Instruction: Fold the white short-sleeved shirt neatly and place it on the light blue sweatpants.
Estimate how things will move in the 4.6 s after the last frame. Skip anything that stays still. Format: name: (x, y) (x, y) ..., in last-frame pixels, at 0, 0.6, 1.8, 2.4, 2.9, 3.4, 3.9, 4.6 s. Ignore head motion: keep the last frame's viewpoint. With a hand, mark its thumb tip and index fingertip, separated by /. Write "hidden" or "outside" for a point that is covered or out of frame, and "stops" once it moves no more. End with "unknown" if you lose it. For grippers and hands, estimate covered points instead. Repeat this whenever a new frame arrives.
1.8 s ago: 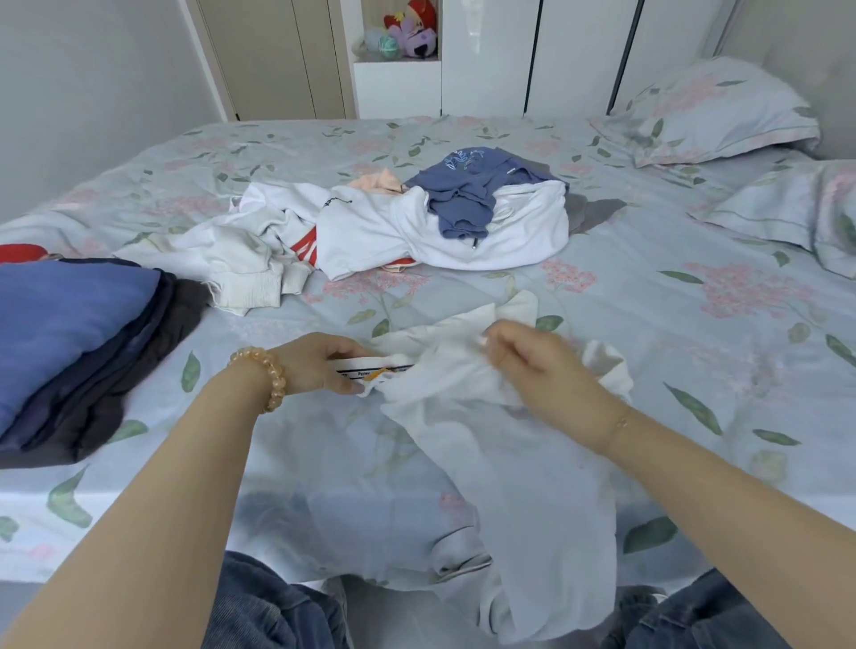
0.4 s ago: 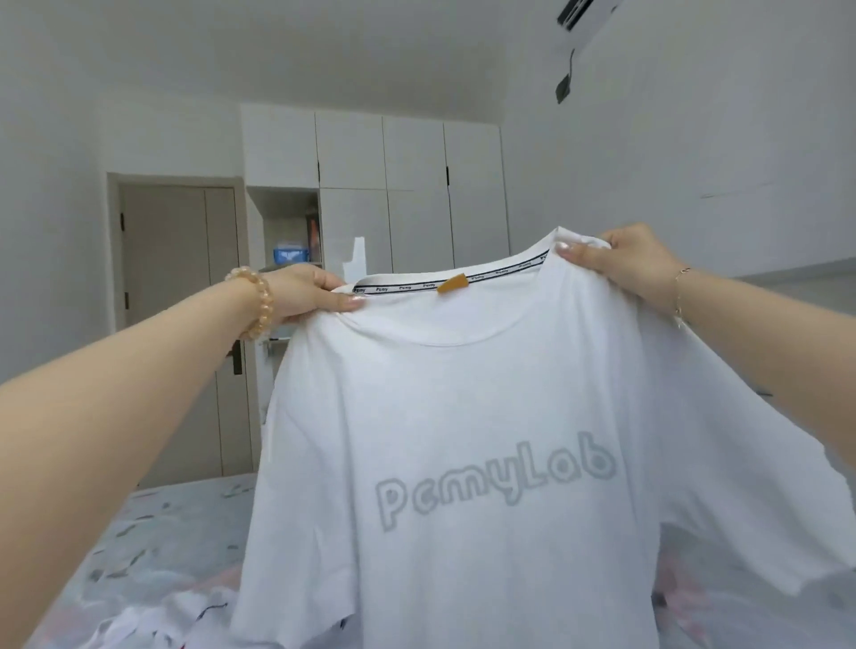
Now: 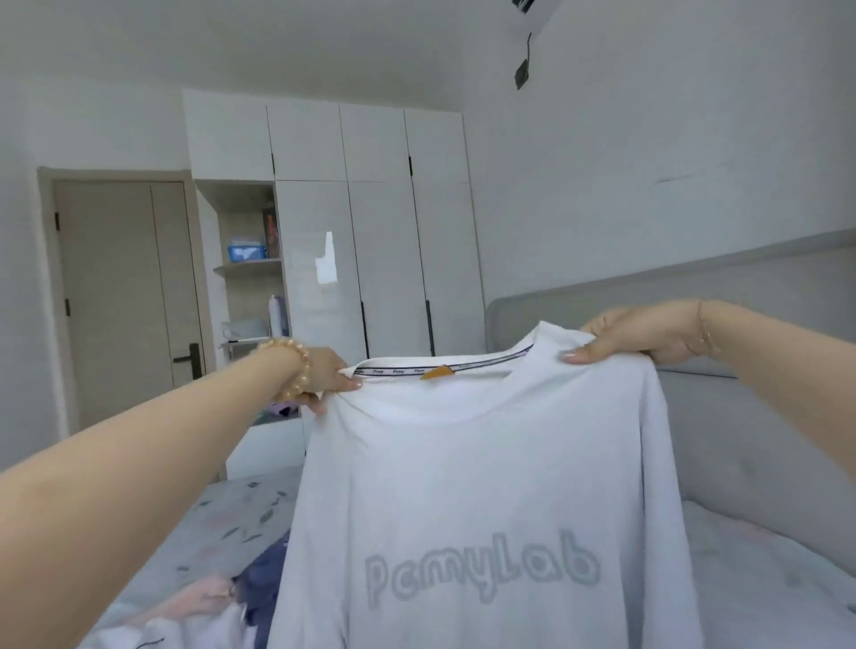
white short-sleeved printed T-shirt: (481, 562) (596, 343) outside outside outside outside outside outside
left hand: (361, 381)/(336, 392) (465, 222)/(470, 217) outside outside outside outside outside outside
right hand: (564, 361)/(566, 375) (670, 176)/(698, 195) outside outside outside outside outside outside

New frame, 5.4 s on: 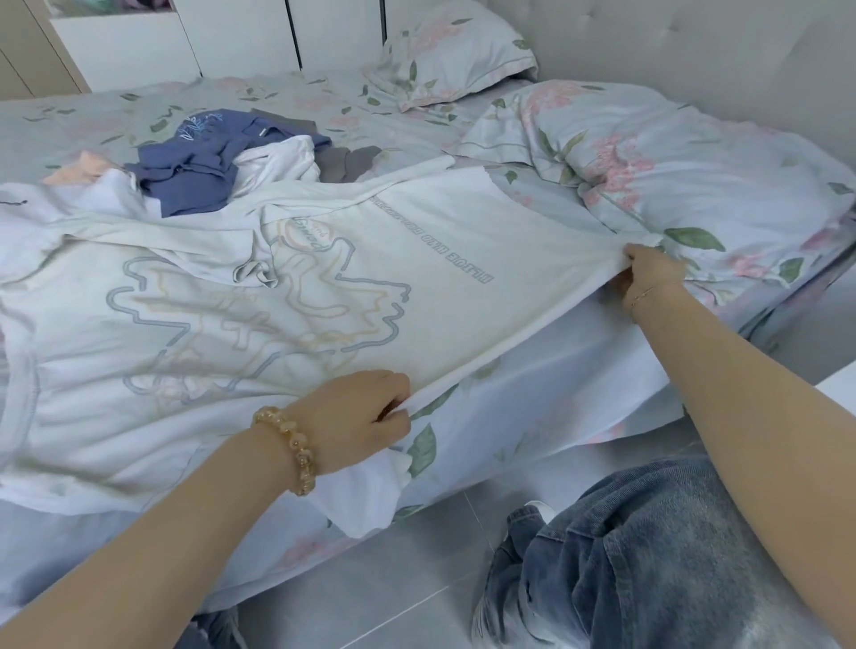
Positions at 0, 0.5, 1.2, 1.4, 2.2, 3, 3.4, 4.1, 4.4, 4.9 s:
white short-sleeved printed T-shirt: (301, 308) (303, 327) (303, 320) (314, 316) (306, 319) (236, 345) (210, 337) (238, 327) (237, 329) (226, 333)
left hand: (411, 408)/(383, 416) (402, 392)/(383, 400) (322, 327)/(316, 336) (315, 322)/(315, 310) (384, 318)/(395, 301) (97, 554)/(144, 457) (121, 483)/(128, 458) (29, 478)/outside (30, 493)/outside outside
right hand: (619, 250)/(625, 249) (674, 240)/(680, 235) (520, 206)/(520, 204) (481, 228)/(476, 212) (494, 235)/(497, 212) (301, 365)/(292, 355) (151, 255)/(207, 244) (277, 358)/(280, 334) (294, 410)/(276, 376) (215, 453)/(185, 443)

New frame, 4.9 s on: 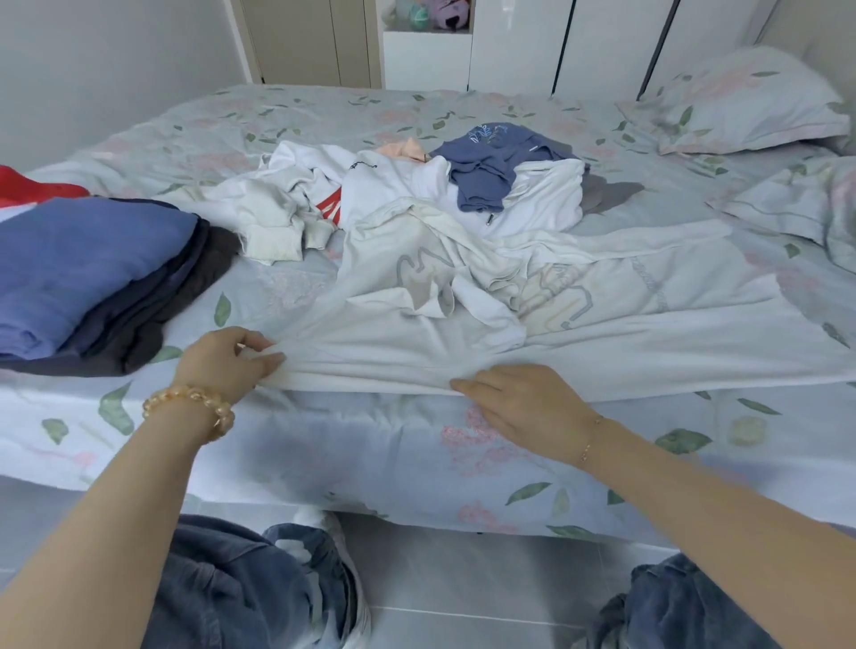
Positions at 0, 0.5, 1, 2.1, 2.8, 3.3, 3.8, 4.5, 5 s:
white short-sleeved printed T-shirt: (522, 310) (542, 319) (536, 315) (569, 330) (577, 344) (570, 336) (576, 336) (550, 338) (549, 333)
left hand: (284, 356)/(269, 351) (461, 382)/(468, 346) (696, 387)/(722, 350) (678, 358)/(660, 346) (711, 413)/(687, 357) (489, 401)/(537, 352) (478, 410)/(528, 397) (414, 248)/(385, 264) (378, 279)/(385, 273)
right hand: (482, 400)/(460, 382) (589, 384)/(573, 371) outside (837, 363)/(828, 342) (738, 378)/(723, 341) (693, 434)/(655, 400) (688, 440)/(664, 421) (474, 291)/(484, 295) (515, 286)/(512, 285)

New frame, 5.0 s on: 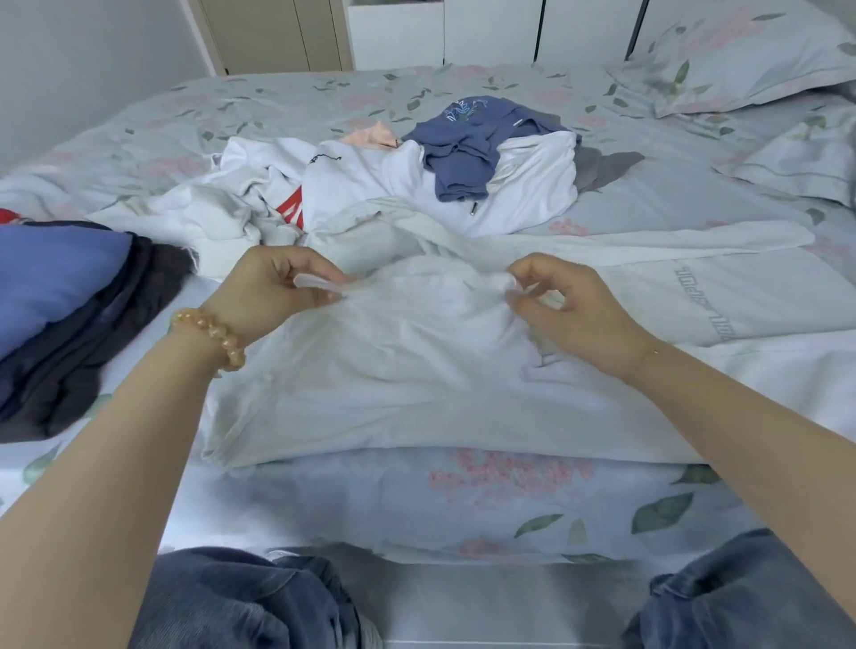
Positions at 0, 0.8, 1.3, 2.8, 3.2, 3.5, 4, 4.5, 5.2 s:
white short-sleeved printed T-shirt: (548, 348) (561, 343) (563, 341) (553, 339) (567, 344) (540, 355) (540, 352) (554, 356) (554, 353)
left hand: (341, 298)/(347, 291) (327, 339)/(302, 367) (281, 322)/(274, 356) (403, 363)/(389, 323) (570, 265)/(567, 242) (574, 261)/(556, 252) (530, 264)/(544, 252) (496, 251)/(539, 257) (619, 312)/(612, 273)
right hand: (504, 293)/(501, 293) (464, 421)/(440, 356) (474, 408)/(455, 354) (465, 386)/(449, 344) (687, 307)/(663, 285) (751, 259)/(744, 270) (771, 218)/(765, 226) outside (688, 295)/(688, 260)

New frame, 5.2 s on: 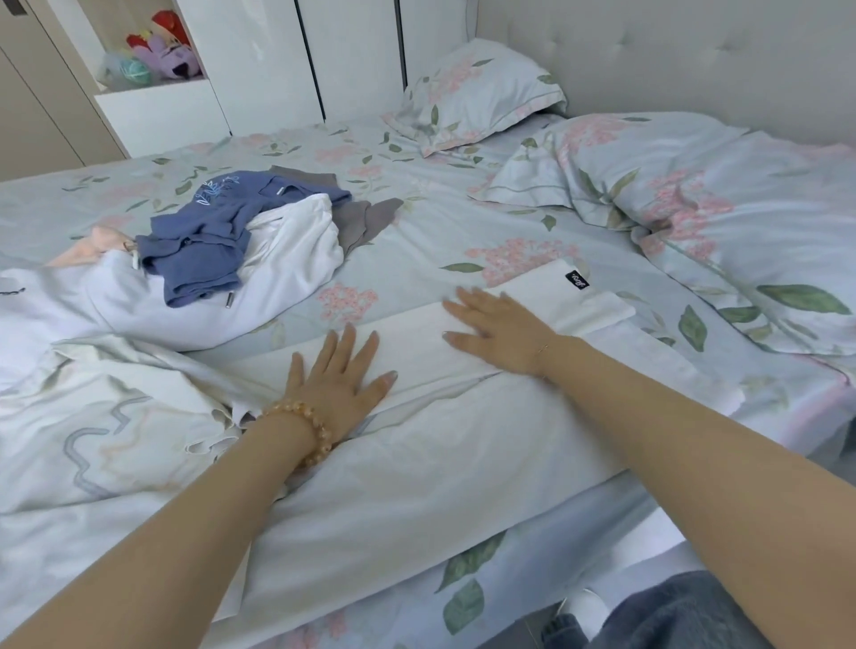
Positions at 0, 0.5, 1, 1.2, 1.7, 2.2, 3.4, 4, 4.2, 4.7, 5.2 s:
white short-sleeved printed T-shirt: (341, 442) (332, 453) (322, 453) (300, 461) (251, 476) (215, 513) (308, 465) (313, 463) (300, 472) (319, 443) (374, 427)
left hand: (389, 376)/(378, 334) (286, 370)/(305, 357) (4, 439)/(15, 405) outside outside outside outside/(9, 446) (37, 493)/(38, 472) (103, 457)/(101, 394) (523, 373)/(525, 342) (612, 294)/(601, 299)
right hand: (450, 335)/(446, 297) (470, 308)/(478, 298) (198, 413)/(221, 400) (117, 335)/(138, 337) outside outside (223, 380)/(252, 369) (186, 462)/(182, 428) (296, 408)/(275, 389) (632, 333)/(642, 333) (654, 366)/(683, 360)

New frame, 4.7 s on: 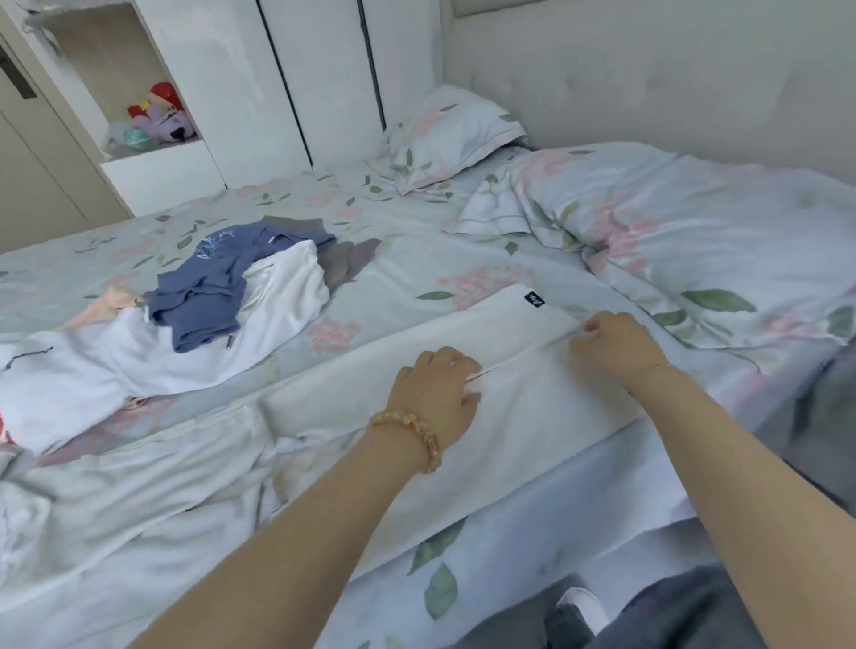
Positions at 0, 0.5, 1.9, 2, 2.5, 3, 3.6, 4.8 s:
white short-sleeved printed T-shirt: (308, 462) (353, 443) (208, 506) (189, 515) (197, 532) (163, 543) (149, 553) (86, 536)
left hand: (476, 386)/(479, 359) (555, 311)/(548, 315) (142, 317)/(199, 312) (84, 366)/(127, 360) outside/(17, 526) outside outside outside
right hand: (572, 344)/(583, 343) (593, 370)/(616, 363) (142, 420)/(173, 422) (47, 482)/(93, 479) outside (51, 543)/(42, 536) (34, 452)/(41, 448) outside

